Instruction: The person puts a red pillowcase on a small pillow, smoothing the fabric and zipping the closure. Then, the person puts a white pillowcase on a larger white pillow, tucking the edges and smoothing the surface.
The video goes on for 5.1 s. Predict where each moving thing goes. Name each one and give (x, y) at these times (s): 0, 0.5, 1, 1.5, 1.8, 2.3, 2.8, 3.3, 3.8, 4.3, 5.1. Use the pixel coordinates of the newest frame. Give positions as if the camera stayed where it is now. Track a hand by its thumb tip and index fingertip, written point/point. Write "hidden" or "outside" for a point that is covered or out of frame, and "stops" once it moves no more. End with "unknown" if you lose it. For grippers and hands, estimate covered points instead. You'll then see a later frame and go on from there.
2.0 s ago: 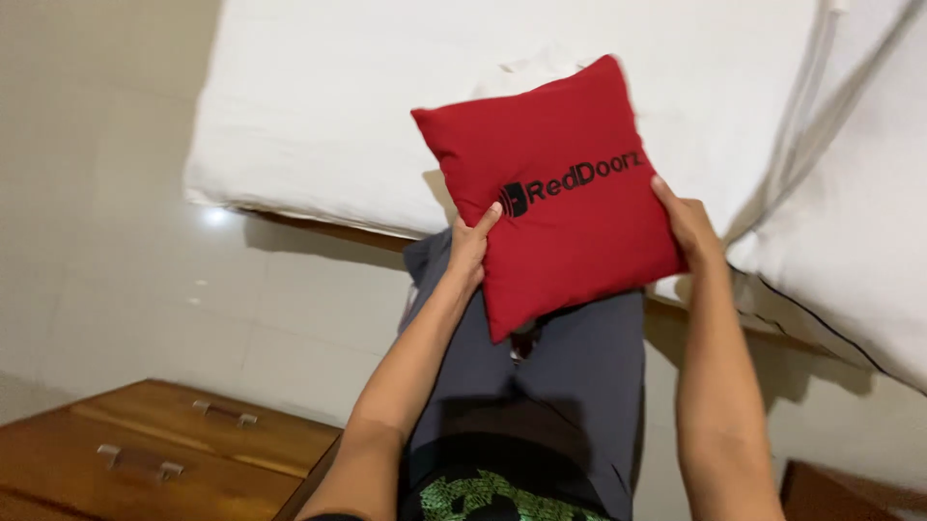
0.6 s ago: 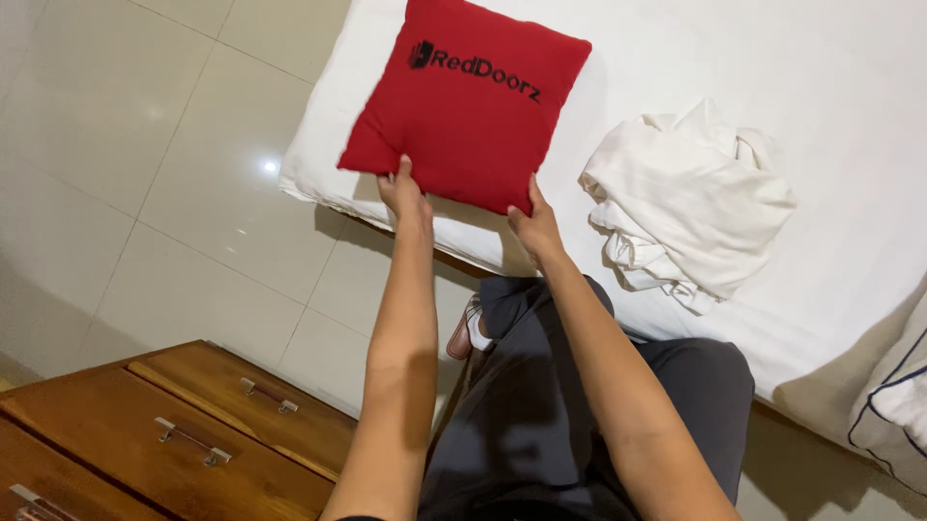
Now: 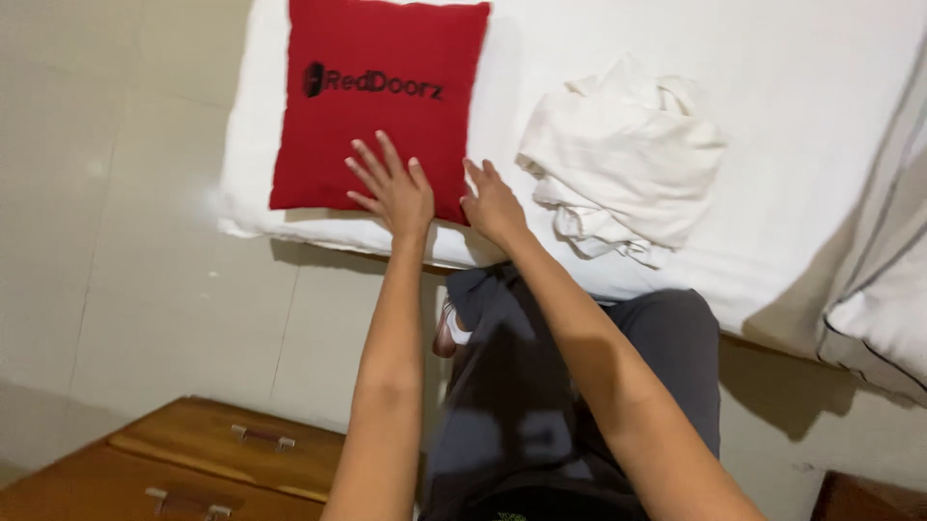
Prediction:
white pillowcase: (623, 152) (623, 152) (637, 146) (686, 136) (807, 160) (836, 182) (754, 226) (734, 231) (736, 265) (755, 246) (720, 146)
left hand: (413, 165)/(381, 136) (597, 217)/(603, 206) (586, 198)/(588, 188) (717, 165)/(708, 135) (889, 70)/(859, 110) outside (797, 301)/(796, 188) (706, 190)/(708, 178) (722, 230)/(748, 183) (554, 149)/(566, 127) outside
right hand: (464, 201)/(466, 161) (627, 230)/(635, 217) (656, 244)/(661, 219) (775, 206)/(816, 162) (851, 219)/outside (780, 216)/(769, 205) (844, 228)/(803, 219) (840, 253)/(889, 210) (897, 234)/(900, 211) outside (895, 224)/(869, 214)

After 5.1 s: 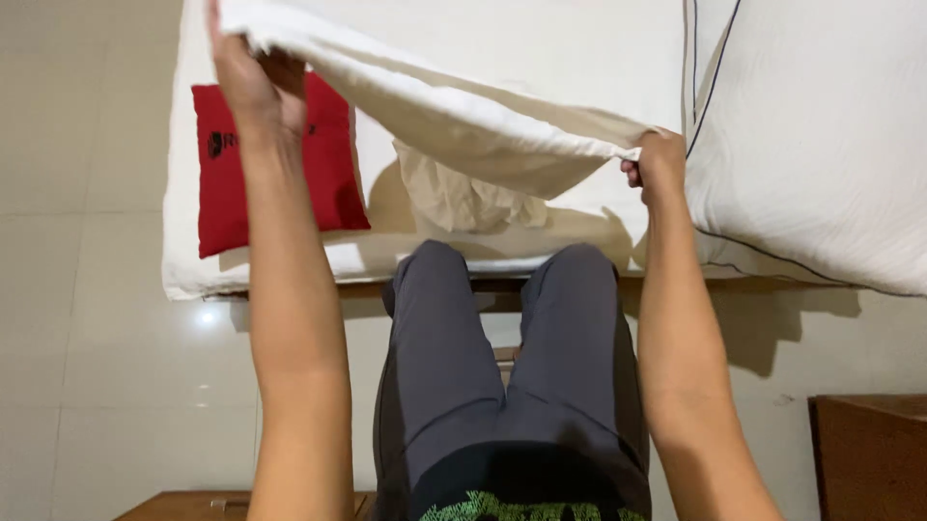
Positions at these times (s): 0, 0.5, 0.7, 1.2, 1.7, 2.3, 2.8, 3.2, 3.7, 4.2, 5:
white pillowcase: (463, 123) (483, 151) (491, 20) outside (479, 131) (447, 155) stops
large white pillow with dark piping: (818, 145) (818, 145) (818, 145) (818, 145) (818, 145) (818, 145) (818, 145) outside outside outside (648, 251)
left hand: (247, 25)/outside (365, 162)/(364, 170) (347, 30)/(330, 5) (311, 95)/(313, 61) (361, 247)/(367, 238) (424, 249)/(406, 237) (647, 232)/(639, 213) (741, 229)/(689, 208) (743, 183)/(668, 180) (720, 204)/(712, 195) (586, 293)/(521, 261)
right hand: (644, 142)/(629, 142) (627, 117)/(623, 124) (655, 6)/(641, 2) (684, 79)/(682, 55) (632, 223)/(618, 212) (603, 225)/(613, 202) (858, 181)/(865, 168) outside (922, 250)/(918, 276) outside (740, 237)/(738, 232)

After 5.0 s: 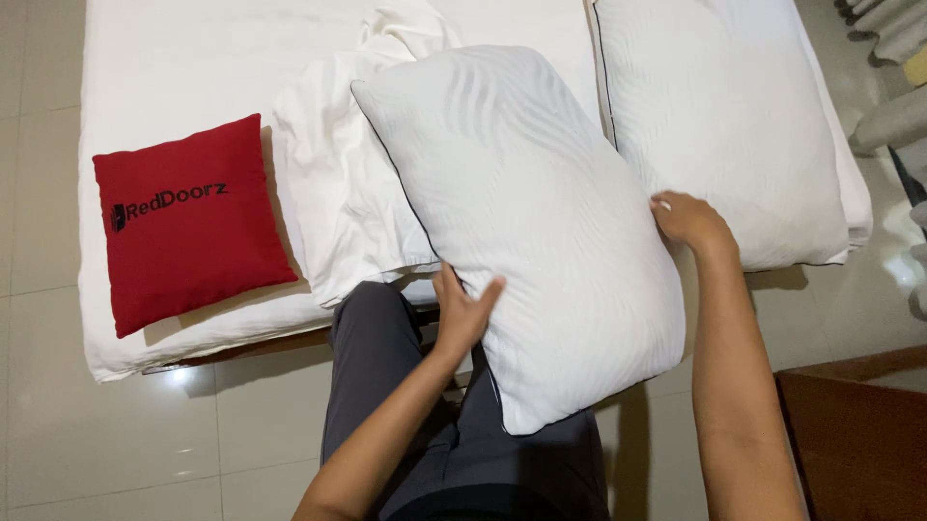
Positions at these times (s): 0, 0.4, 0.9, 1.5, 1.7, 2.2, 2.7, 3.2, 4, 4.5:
white pillowcase: (345, 174) (345, 174) (345, 174) (345, 174) (345, 174) (345, 174) (345, 174) (358, 146) (359, 108) (347, 116)
large white pillow with dark piping: (529, 232) (540, 235) (551, 244) (568, 305) (579, 311) (571, 319) (563, 311) (556, 308) (533, 309) (534, 319)
left hand: (507, 278)/(449, 255) (482, 156)/(427, 146) (480, 175)/(432, 149) (475, 318)/(443, 303) (433, 187)/(407, 180) (464, 204)/(437, 187) (438, 196)/(449, 190) (406, 229)/(416, 221) (391, 111)/(380, 129) (402, 124)/(390, 143)
right hand: (657, 205)/(658, 200) (602, 141)/(616, 139) (583, 149)/(619, 166) (633, 237)/(647, 225) (616, 245)/(627, 238) (579, 196)/(597, 204) (581, 189)/(598, 194) (534, 192)/(553, 191) (475, 218)/(493, 197) (469, 209)/(489, 190)

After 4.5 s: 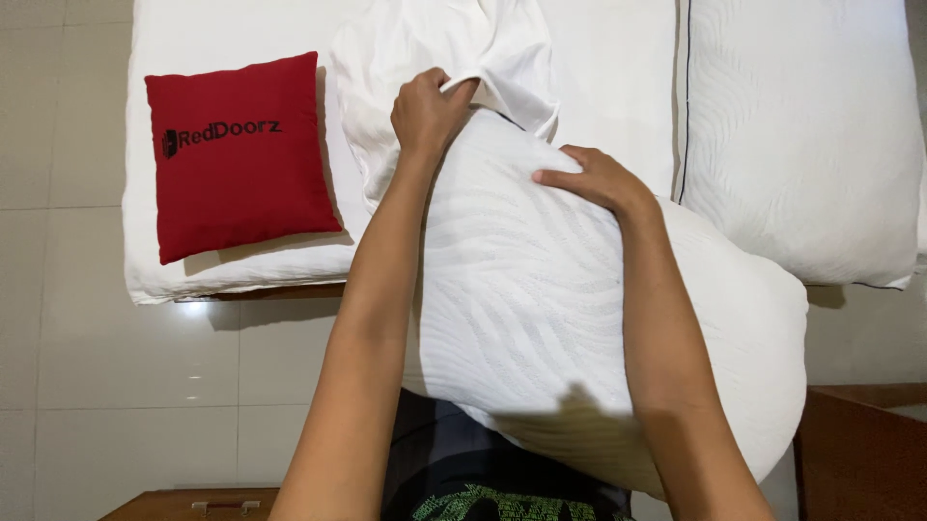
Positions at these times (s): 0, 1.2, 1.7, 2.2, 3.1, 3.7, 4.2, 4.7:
white pillowcase: (449, 58) (428, 131) (397, 134) (371, 161) (385, 188) (400, 170) (411, 152) (433, 134)
large white pillow with dark piping: (579, 304) (607, 294) (604, 313) (606, 300) (631, 302) (623, 305) (620, 295) (626, 303)
left hand: (472, 82)/(454, 101) (369, 207)/(365, 196) (377, 196)/(369, 187) (395, 217)/(381, 201) (461, 252)/(453, 249) (460, 263)/(451, 254) (505, 252)/(461, 242) (468, 264)/(438, 243)
right hand: (535, 181)/(550, 165) (661, 172)/(680, 180) (491, 207)/(500, 182) (447, 256)/(437, 233) (466, 233)/(471, 216) (531, 164)/(552, 134) (611, 183)/(650, 181) (608, 187)/(654, 199)

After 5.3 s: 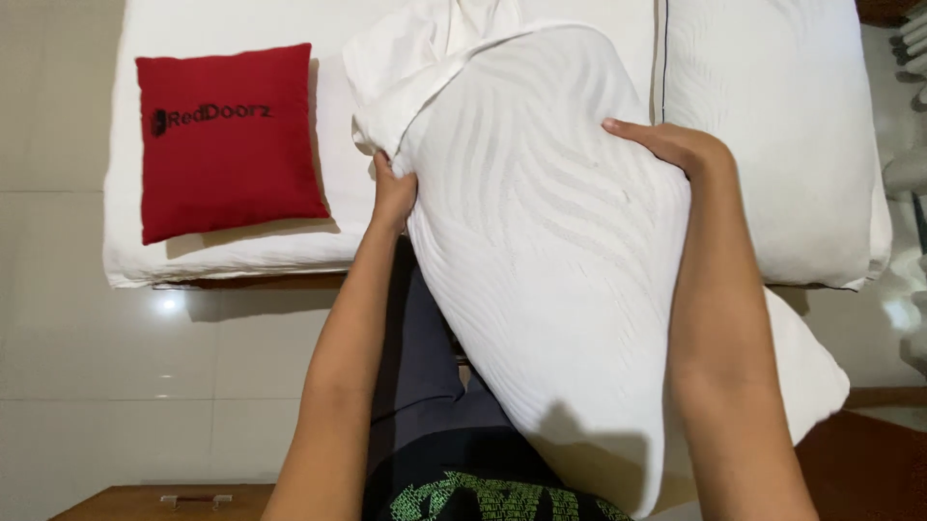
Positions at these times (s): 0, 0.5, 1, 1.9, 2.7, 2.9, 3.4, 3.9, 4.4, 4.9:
white pillowcase: (420, 58) (433, 49) (443, 40) (452, 32) (465, 47) (453, 65) (445, 75) (444, 88) stops
large white pillow with dark piping: (594, 260) (568, 270) (563, 274) (591, 265) (581, 279) (579, 278) (569, 274) (570, 275) stops
left hand: (413, 177)/(393, 151) (412, 156)/(381, 135) (428, 131)/(426, 127) (508, 54)/(505, 49) (506, 109)/(505, 88) (509, 126)/(511, 119) (502, 128)/(506, 122) (415, 185)/(419, 156) (425, 191)/(429, 183) (442, 176)/(445, 167)
right hand: (604, 122)/(639, 147) (573, 152)/(594, 155) (572, 160)/(595, 157) (556, 168)/(588, 139) (561, 166)/(585, 144) (560, 163)/(586, 146) (559, 160)/(585, 149) (563, 162)/(589, 151) (578, 157)/(600, 153) (465, 181)/(452, 153)

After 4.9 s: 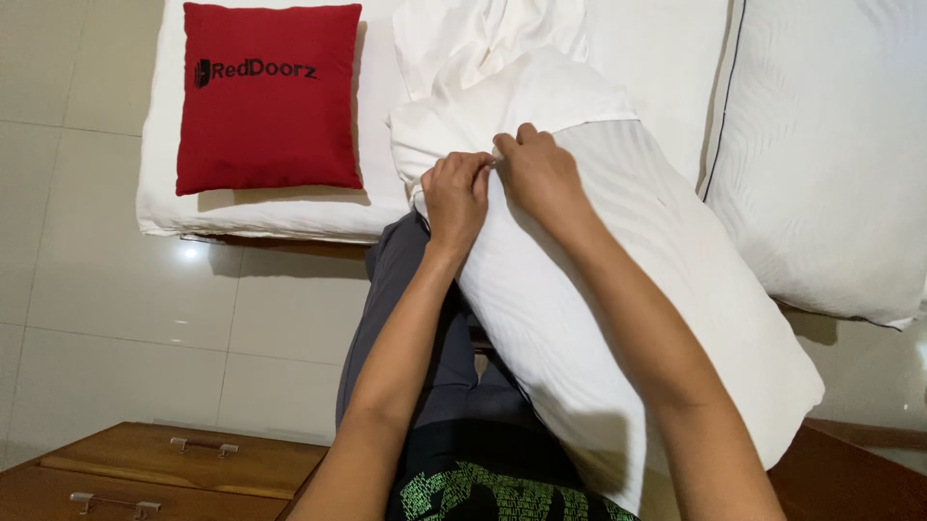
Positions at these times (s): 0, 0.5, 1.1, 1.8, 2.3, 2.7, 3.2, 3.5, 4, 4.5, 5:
white pillowcase: (500, 84) (486, 88) (485, 92) (488, 100) (488, 98) (489, 96) (491, 96) (494, 86) (501, 85) (498, 89) (508, 93)
left hand: (487, 170)/(491, 162) (425, 204)/(429, 174) (429, 197)/(429, 192) (430, 225)/(424, 221) (455, 206)/(442, 192) (480, 213)/(479, 205) (509, 202)/(513, 197) (512, 175)/(516, 160) (507, 183)/(516, 176) (506, 186)/(517, 180) (502, 189)/(513, 184)
right hand: (510, 178)/(501, 147) (509, 159)/(507, 151) (517, 160)/(518, 136) (518, 167)/(517, 149) (524, 162)/(522, 149) (549, 153)/(542, 147) (603, 141)/(605, 123) (594, 148)/(595, 127) (616, 149)/(616, 150) (625, 140)/(619, 137) (651, 150)/(653, 139)

